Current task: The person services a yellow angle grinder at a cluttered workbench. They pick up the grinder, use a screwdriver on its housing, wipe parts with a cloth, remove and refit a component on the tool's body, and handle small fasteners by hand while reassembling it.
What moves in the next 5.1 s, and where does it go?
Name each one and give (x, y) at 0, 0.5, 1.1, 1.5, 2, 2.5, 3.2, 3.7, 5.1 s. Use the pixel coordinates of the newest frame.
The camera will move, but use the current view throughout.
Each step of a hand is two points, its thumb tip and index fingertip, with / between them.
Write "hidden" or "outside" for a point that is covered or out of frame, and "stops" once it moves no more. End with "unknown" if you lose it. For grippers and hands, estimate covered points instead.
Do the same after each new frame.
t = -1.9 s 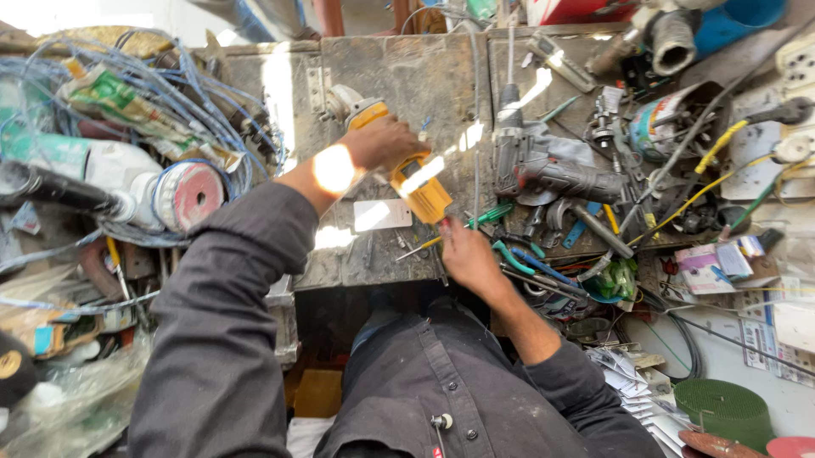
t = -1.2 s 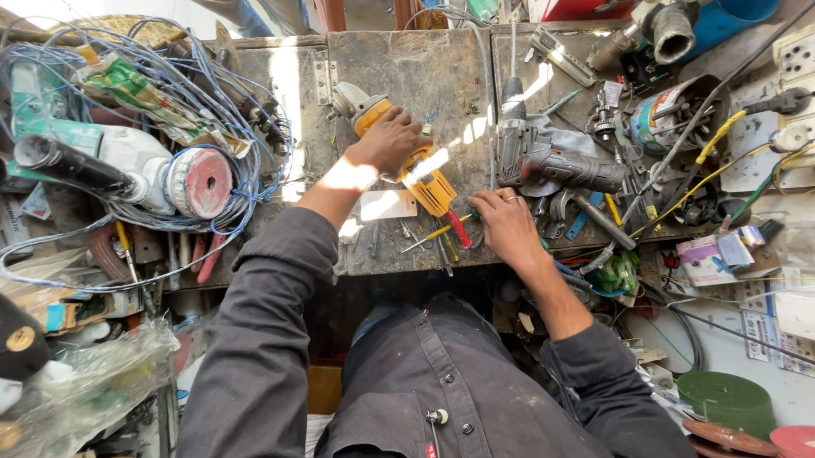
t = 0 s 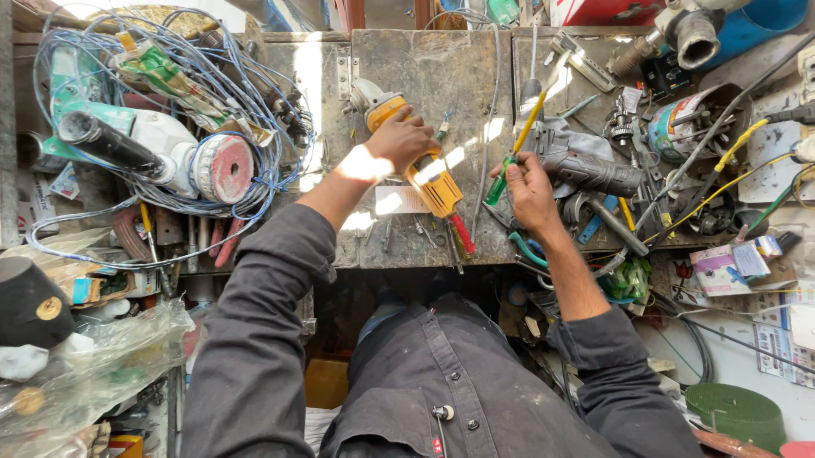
yellow angle grinder: (410, 150) (420, 140) stops
green-handled screwdriver: (516, 153) (508, 160) (484, 163) (458, 168) hidden hidden (493, 169) (507, 186) (346, 157)
grey cloth: (577, 144) (577, 144) (577, 144) (560, 150) (493, 165) (534, 169) (511, 161) (540, 164) (542, 156)
left hand: (408, 168)/(438, 152) (431, 141)/(447, 129) (447, 153)/(458, 145) (440, 193)/(442, 196) (483, 208)/(485, 188) (505, 210)/(514, 208) (464, 223)/(472, 204) (490, 215)/(503, 226) (376, 171)/(361, 149)
right hand: (511, 165)/(505, 161) (512, 177)/(511, 172) (525, 153)/(511, 149) (571, 130)/(578, 135) (542, 136)/(541, 122) (558, 132)/(515, 142) (486, 167)/(491, 157) (590, 145)/(534, 136) (544, 176)/(574, 152)

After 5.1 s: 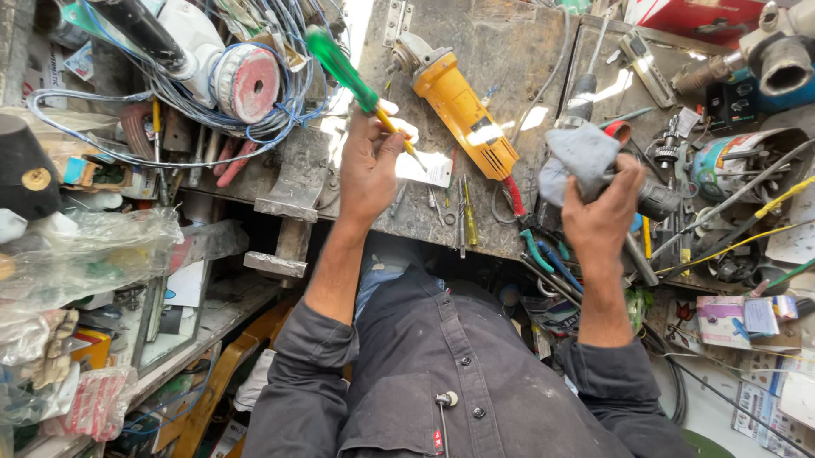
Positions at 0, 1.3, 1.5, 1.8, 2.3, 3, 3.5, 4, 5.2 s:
green-handled screwdriver: (376, 108) (514, 107) (516, 107) (516, 114) (516, 113) (517, 110) (514, 108) (511, 104) (511, 95)
grey cloth: (577, 159) (538, 170) stops
left hand: (403, 130)/(393, 103) (488, 122)/(525, 91) (487, 125)/(527, 90) (498, 133)/(508, 121) (496, 133)/(509, 121) (491, 132)/(506, 103) (513, 125)/(500, 114) (502, 122)/(489, 115) (493, 125)/(506, 102)
right hand: (571, 182)/(611, 164) (530, 80)/(547, 45) (527, 84)/(548, 44) (550, 74)/(542, 81) (578, 43)/(552, 81) (568, 48)/(546, 68) (553, 49)/(533, 54) (542, 38)/(542, 38) (518, 66)/(529, 34)

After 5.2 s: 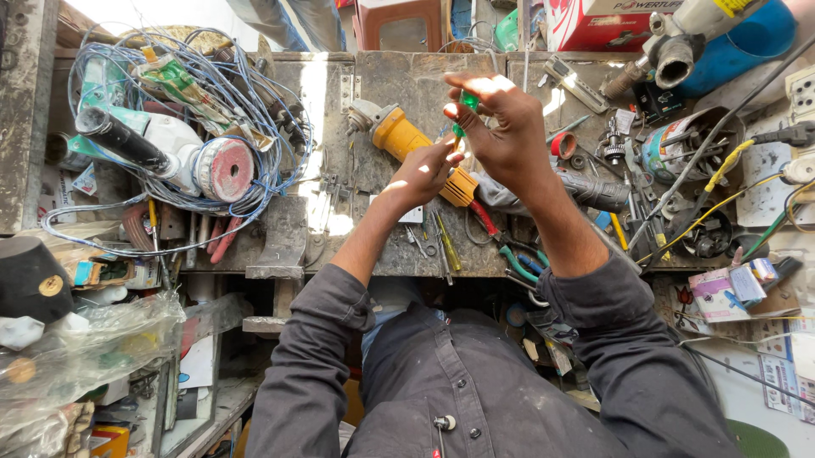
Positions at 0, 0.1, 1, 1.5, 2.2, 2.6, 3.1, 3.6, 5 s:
green-handled screwdriver: (458, 131) (461, 133) (463, 141) (460, 141) (466, 134) (463, 134) (465, 130) (465, 133) (356, 152)
left hand: (455, 159)/(461, 138) (460, 161)/(460, 147) (472, 154)/(474, 142) (465, 153)/(467, 143) (465, 149)/(459, 144) (463, 153)/(461, 143) (468, 148)/(458, 142) (475, 147)/(461, 143) (384, 172)/(378, 175)
right hand: (450, 108)/(452, 81) (461, 105)/(467, 98) (475, 73)/(479, 111) (470, 74)/(472, 108) (468, 72)/(470, 77) (464, 59)/(461, 86) (466, 61)/(466, 76) (469, 65)/(469, 82) (418, 197)/(418, 191)

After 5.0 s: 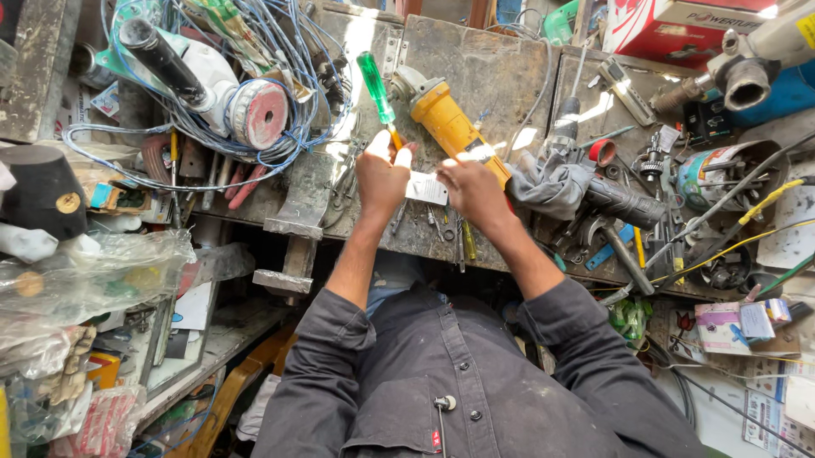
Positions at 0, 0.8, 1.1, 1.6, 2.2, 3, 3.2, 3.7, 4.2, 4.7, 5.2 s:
green-handled screwdriver: (388, 121) (381, 162) stops
small yellow screwdriver: (467, 234) (466, 222) (493, 213) (507, 185) (497, 181) hidden hidden hidden hidden (499, 198) (499, 208)
left hand: (412, 146)/(406, 148) (384, 196)/(375, 196) (384, 186)/(378, 174) (477, 171)/(487, 139) (476, 174)/(483, 146) (474, 173)/(483, 140) (474, 173)/(483, 141) (472, 167)/(481, 144) (470, 161)/(479, 141) (439, 128)/(433, 136) (448, 192)/(445, 179)
right hand: (440, 179)/(441, 172) (461, 232)/(473, 218) (490, 225)/(490, 211) (500, 187)/(502, 173) (494, 192)/(495, 175) (494, 191)/(495, 172) (491, 194)/(492, 176) (482, 193)/(487, 172) (480, 191)/(488, 170) (499, 212)/(501, 189) (488, 213)/(496, 201)

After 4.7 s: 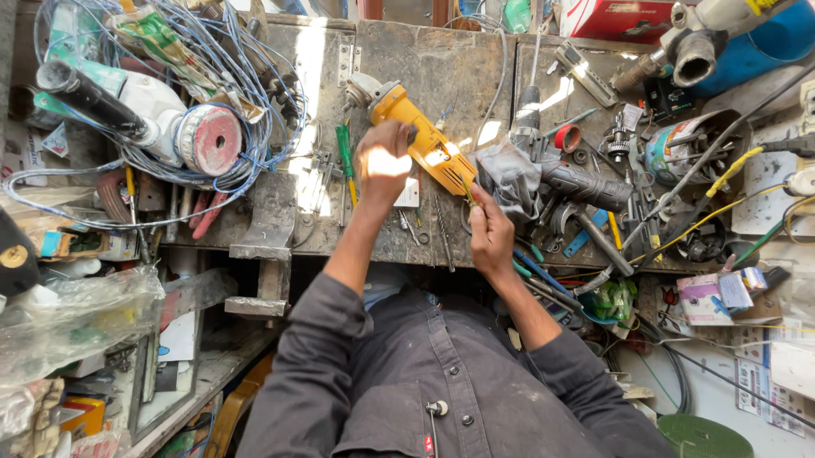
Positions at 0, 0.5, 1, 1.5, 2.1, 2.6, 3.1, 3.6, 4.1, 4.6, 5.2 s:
grey cloth: (511, 178) (511, 178) (511, 178) (503, 181) (538, 175) (481, 189) (483, 195) (495, 201) (482, 198) (480, 196) (489, 186)
small yellow screwdriver: (470, 196) (473, 204) (451, 200) (464, 205) (482, 212) (489, 179) (444, 197) (427, 192) (443, 205) (409, 208) (376, 210)
left hand: (406, 130)/(402, 139) (424, 193)/(420, 180) (448, 225)/(453, 212) (488, 236)/(484, 216) (471, 239)/(476, 233) (475, 237)/(476, 209) (451, 196)/(458, 197) (406, 180)/(416, 181) (425, 196)/(434, 198) (448, 198)/(452, 202) (377, 176)/(362, 184)
right hand: (475, 208)/(475, 185) (466, 210)/(473, 197) (502, 211)/(525, 186) (500, 197)/(509, 185) (589, 163)/(572, 146) (481, 206)/(490, 181) (471, 226)/(467, 194) (507, 215)/(506, 191) (463, 236)/(465, 211) (450, 230)/(452, 192) (467, 217)/(474, 171)

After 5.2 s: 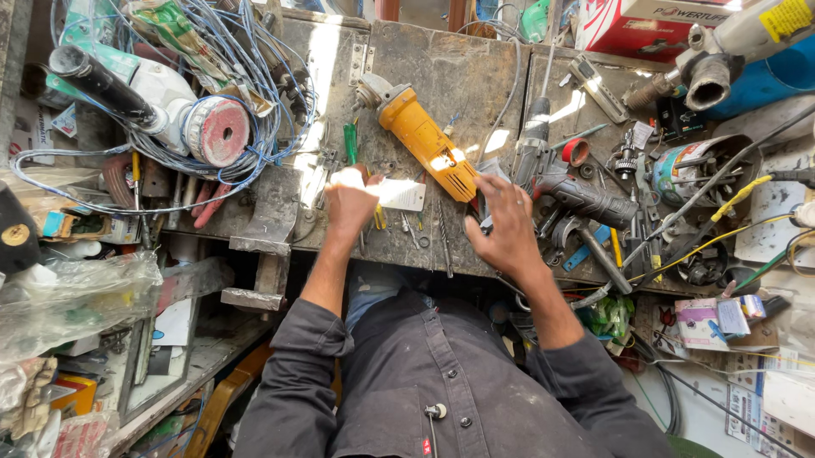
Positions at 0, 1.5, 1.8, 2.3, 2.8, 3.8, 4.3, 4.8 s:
green-handled screwdriver: (354, 172) (354, 172) (354, 172) (354, 164) (355, 157) (456, 136) (460, 139) (453, 146)
grey cloth: (493, 195) (501, 244) (501, 244) (490, 217) (499, 213) (494, 229) stops
left hand: (382, 176)/(367, 183) (436, 111)/(394, 110) (447, 118)/(392, 116) (380, 132)/(365, 124) (359, 132)/(334, 103) (457, 135)/(453, 114) (461, 140)/(461, 120) (471, 142)/(475, 124)
right hand: (469, 224)/(479, 178) (459, 198)/(474, 180) (449, 215)/(479, 195) (476, 207)/(490, 182) (492, 229)/(514, 200) (459, 153)/(461, 144) (463, 156)/(466, 149) (509, 135)/(513, 99)

